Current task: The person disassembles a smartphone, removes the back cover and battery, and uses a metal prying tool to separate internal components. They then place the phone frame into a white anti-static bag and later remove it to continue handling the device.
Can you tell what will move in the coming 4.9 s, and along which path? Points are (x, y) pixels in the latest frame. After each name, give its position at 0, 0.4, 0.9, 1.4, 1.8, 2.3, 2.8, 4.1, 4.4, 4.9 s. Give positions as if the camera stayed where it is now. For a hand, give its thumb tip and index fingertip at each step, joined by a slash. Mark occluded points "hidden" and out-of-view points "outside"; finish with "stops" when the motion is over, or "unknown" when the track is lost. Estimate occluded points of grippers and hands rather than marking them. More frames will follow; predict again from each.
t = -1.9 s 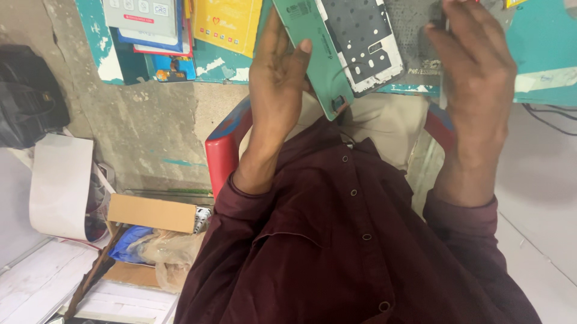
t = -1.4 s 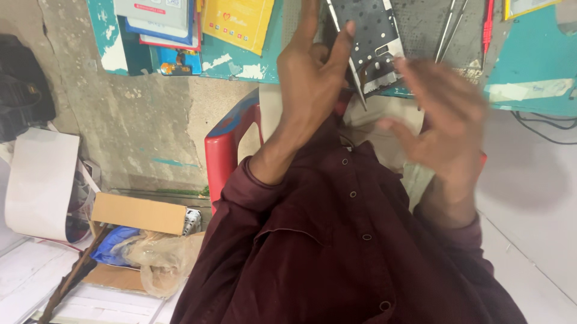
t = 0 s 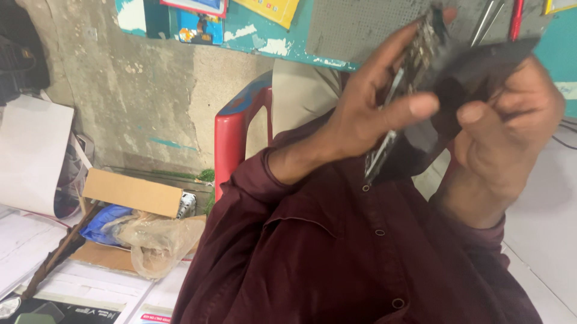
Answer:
phone display panel with green backing: (455, 99) (471, 140) (476, 142) (477, 143) (477, 142) (481, 143) (469, 109) (413, 95) (410, 101) (409, 111)
black and silver phone frame: (408, 86) (418, 123) (422, 123) (425, 124) (428, 122) (429, 123) (410, 110) (382, 100) (388, 102) (392, 107)
left hand: (428, 104)/(428, 23) (428, 176)/(435, 50) (432, 177)/(437, 56) (435, 175)/(440, 55) (436, 175)/(441, 53) (440, 172)/(442, 55) (432, 144)/(412, 35) (389, 42)/(392, 47) (387, 51)/(389, 74) (395, 53)/(399, 73)
right hand: (464, 111)/(473, 73) (490, 146)/(502, 112) (498, 157)/(510, 118) (501, 164)/(514, 114) (501, 162)/(517, 114) (507, 157)/(512, 119) (463, 111)/(485, 64) (391, 161)/(416, 130) (391, 172)/(418, 152) (413, 160)/(418, 160)

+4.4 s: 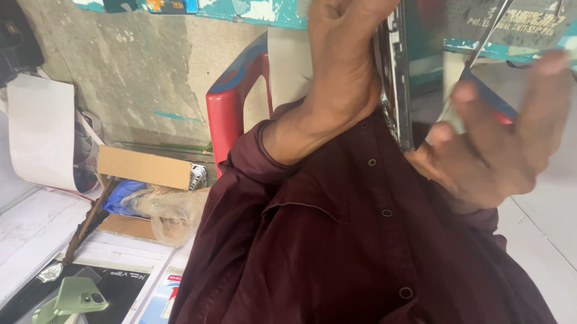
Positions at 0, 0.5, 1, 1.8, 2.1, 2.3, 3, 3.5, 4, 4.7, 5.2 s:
phone display panel with green backing: (424, 59) (421, 72) (424, 68) (438, 51) (425, 75) (427, 74) (434, 76) (432, 75) (437, 74) (411, 52) (415, 61)
black and silver phone frame: (393, 63) (400, 69) (398, 64) (401, 72) (402, 73) (402, 75) (402, 77) (401, 76) (403, 75) (390, 58) (391, 53)
left hand: outside/(395, 24) outside/(409, 21) outside/(411, 17) outside/(421, 20) outside/(423, 8) outside/(422, 3) outside (400, 8)/outside outside outside outside
right hand: (399, 149)/(433, 125) (426, 135)/(433, 135) (430, 134)/(440, 130) (413, 111)/(432, 111) (417, 117)/(436, 114) (418, 121)/(438, 115) (432, 126)/(445, 115) (434, 116)/(449, 112) (432, 124)/(457, 113) (415, 174)/(437, 89) (417, 127)/(437, 87)

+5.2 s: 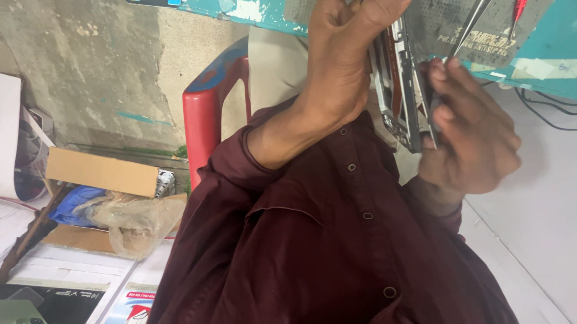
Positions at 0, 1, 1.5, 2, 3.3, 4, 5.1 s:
phone display panel with green backing: (419, 76) (447, 93) (462, 72) (482, 53) (521, 61) outside outside
black and silver phone frame: (395, 67) (409, 74) (405, 79) (399, 71) (367, 86) (330, 80) (270, 57)
left hand: (394, 1)/(402, 6) (426, 29)/outside (431, 26)/outside (422, 43)/outside (385, 75)/(433, 15) (321, 41)/(400, 40) (197, 31)/outside
right hand: (420, 138)/(437, 101) (440, 100)/(461, 120) (466, 107)/(492, 117) (504, 102)/(536, 123) outside outside outside

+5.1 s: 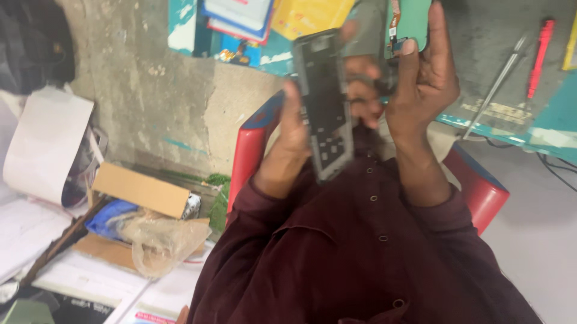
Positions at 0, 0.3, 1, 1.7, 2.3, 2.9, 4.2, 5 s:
phone display panel with green backing: (408, 22) (394, 21) (352, 17) stops
black and silver phone frame: (324, 103) (363, 100) (383, 95) (391, 149) (388, 152) (380, 155) (367, 154) (364, 155)
left hand: (282, 83)/(347, 29) (313, 74)/(400, 56) (339, 48)/(400, 63) (384, 107)/(432, 153) (401, 122)/(452, 104) (397, 118)/(445, 122) (360, 123)/(418, 156) (380, 129)/(432, 103)
right hand: (426, 43)/(446, 5) (416, 43)/(415, 27) (420, 106)/(429, 95) (424, 137)/(458, 97) (442, 113)/(449, 109) (433, 90)/(466, 100) (420, 126)/(449, 94) (413, 109)/(444, 108)

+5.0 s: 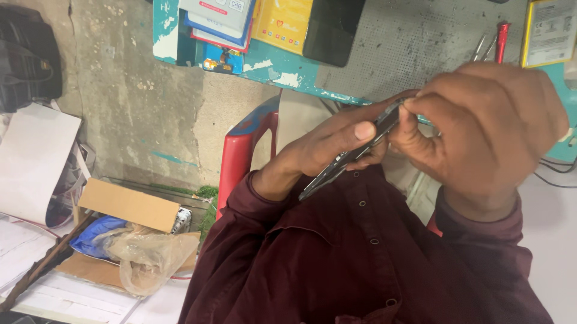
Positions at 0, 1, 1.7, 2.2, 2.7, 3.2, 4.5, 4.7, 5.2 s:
black and silver phone frame: (353, 151) (357, 159) (338, 137) (353, 151) (356, 155) (362, 149) (355, 145) (352, 142) (350, 134)
left hand: (366, 125)/(412, 101) (359, 126)/(405, 148) (314, 102)/(406, 104) (333, 118)/(426, 128) (340, 115)/(398, 172) (341, 103)/(434, 131) (330, 120)/(416, 103) (327, 114)/(415, 102) (318, 108)/(414, 91)
right hand: (395, 105)/(421, 103) (378, 140)/(426, 118) (487, 111)/(516, 106) (405, 71)/(425, 68) (380, 65)/(397, 56) (413, 59)/(427, 51) (409, 114)/(432, 117) (402, 125)/(424, 126) (428, 137)/(445, 130)

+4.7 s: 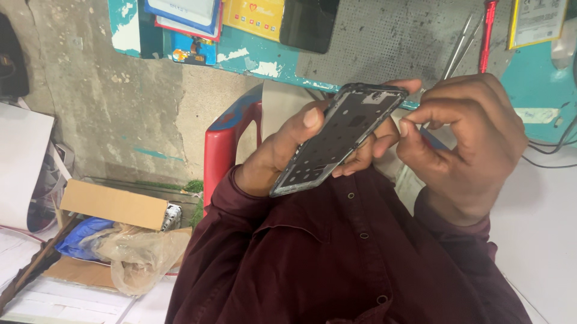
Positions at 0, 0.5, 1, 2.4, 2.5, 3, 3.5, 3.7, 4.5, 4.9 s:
black and silver phone frame: (341, 138) (338, 130) (341, 129) (350, 118) (350, 122) (368, 121) (354, 121) (352, 119) (339, 115) (326, 106)
left hand: (310, 109)/(408, 90) (298, 103)/(406, 79) (295, 106)/(400, 99) (301, 117)/(371, 73) (306, 128)/(379, 63) (336, 147)/(389, 68) (336, 113)/(387, 79) (326, 109)/(384, 93) (297, 90)/(373, 85) (276, 78)/(346, 84)
right hand: (394, 116)/(418, 116) (422, 128)/(440, 120) (440, 113)/(454, 107) (372, 137)/(382, 130) (370, 136)/(381, 130) (374, 124)/(385, 124) (382, 107)/(396, 115) (395, 106)/(407, 110) (378, 156)/(385, 150) (362, 176)/(365, 172)

